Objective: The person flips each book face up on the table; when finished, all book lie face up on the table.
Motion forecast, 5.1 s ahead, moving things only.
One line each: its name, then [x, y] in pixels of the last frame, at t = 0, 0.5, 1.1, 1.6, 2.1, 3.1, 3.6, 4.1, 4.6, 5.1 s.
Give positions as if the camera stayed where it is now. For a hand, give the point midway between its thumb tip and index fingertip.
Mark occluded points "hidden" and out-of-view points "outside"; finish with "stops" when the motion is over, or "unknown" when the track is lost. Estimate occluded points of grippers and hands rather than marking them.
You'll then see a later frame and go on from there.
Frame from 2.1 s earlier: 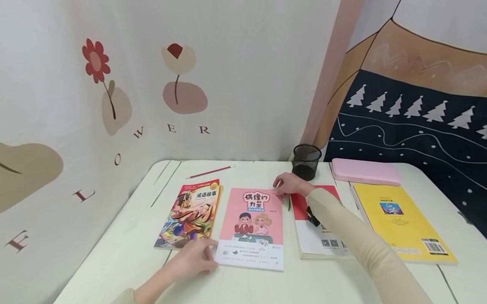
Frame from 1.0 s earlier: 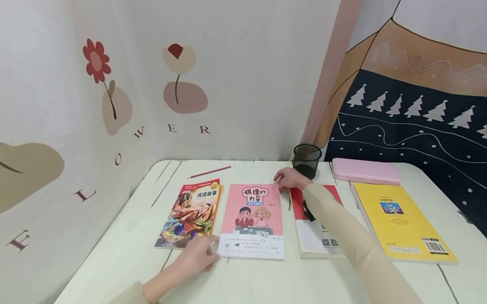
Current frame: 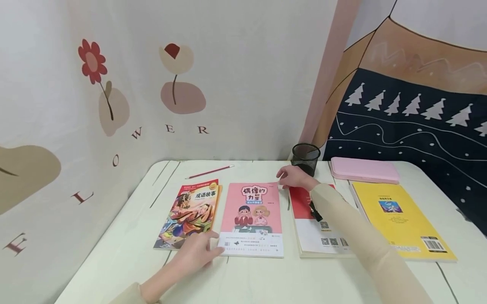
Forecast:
thick red and white book: [314, 223] [314, 223] [314, 223] [314, 223] [314, 223] [314, 223] [324, 218] stops
left hand: [215, 244] [235, 231] [260, 233] [269, 223] [280, 225] [292, 236] stops
right hand: [271, 180] [284, 176] [309, 181] [326, 179] [325, 183] [324, 186] stops

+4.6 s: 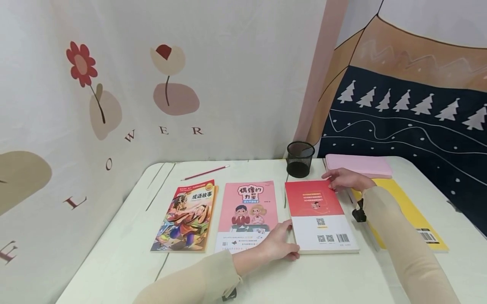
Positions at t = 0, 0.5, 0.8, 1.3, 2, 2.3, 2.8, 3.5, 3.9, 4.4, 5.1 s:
thick red and white book: [320, 215] [319, 215] [320, 214] [319, 215] [320, 214] [321, 213] [321, 214] [322, 213] [323, 214] [322, 208] [326, 203]
right hand: [319, 184] [319, 185] [317, 185] [318, 183] [320, 179] [323, 176] [322, 176] [323, 177] [324, 176] [324, 171] [332, 163]

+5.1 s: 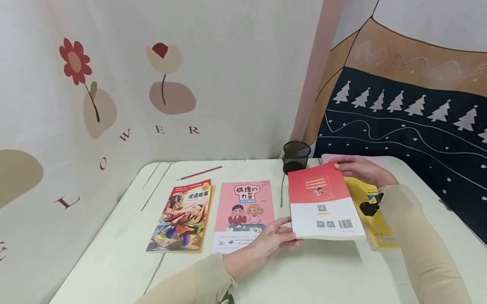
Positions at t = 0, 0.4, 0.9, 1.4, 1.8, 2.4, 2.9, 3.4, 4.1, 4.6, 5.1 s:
thick red and white book: [322, 202] [327, 199] [328, 197] [329, 198] [330, 197] [332, 199] [331, 200] [329, 202] [323, 203] [321, 205] [319, 208]
left hand: [290, 227] [294, 227] [296, 229] [299, 233] [302, 235] [302, 235] [308, 239] [314, 241] [318, 243] [319, 243] [322, 245]
right hand: [327, 163] [332, 159] [330, 157] [328, 155] [331, 153] [333, 153] [330, 151] [329, 152] [325, 155] [322, 157] [313, 163]

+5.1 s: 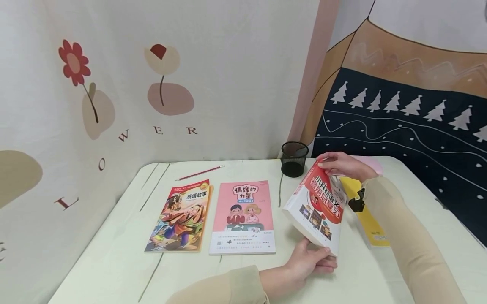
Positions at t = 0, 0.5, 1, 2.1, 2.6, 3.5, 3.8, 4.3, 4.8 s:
left hand: [320, 244] [320, 247] [322, 251] [328, 253] [331, 259] [277, 222] [277, 224] [278, 229] [281, 236]
right hand: [311, 162] [302, 167] [297, 171] [291, 179] [292, 176] [332, 183] [332, 185] [329, 188] [322, 185]

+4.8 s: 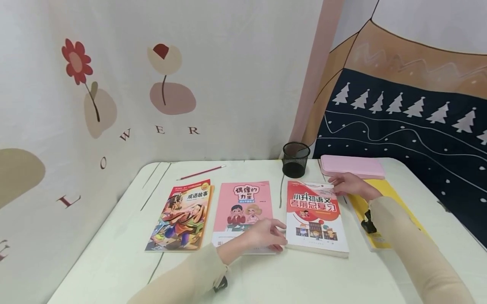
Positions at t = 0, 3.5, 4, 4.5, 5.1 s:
yellow book: [379, 215] [385, 211] [385, 211] [387, 211] [391, 208]
left hand: [281, 237] [381, 249] [385, 251] [383, 252] [377, 249]

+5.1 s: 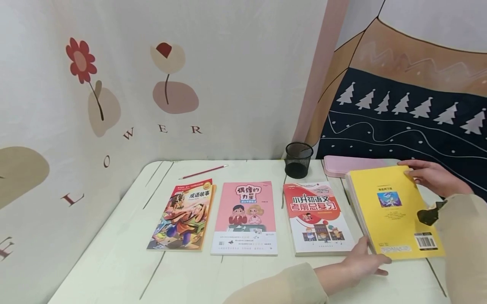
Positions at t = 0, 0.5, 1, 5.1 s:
yellow book: [396, 212] [398, 213] [396, 213] [409, 201]
left hand: [380, 252] [382, 253] [377, 246] [386, 240]
right hand: [393, 168] [396, 168] [394, 172] [422, 156]

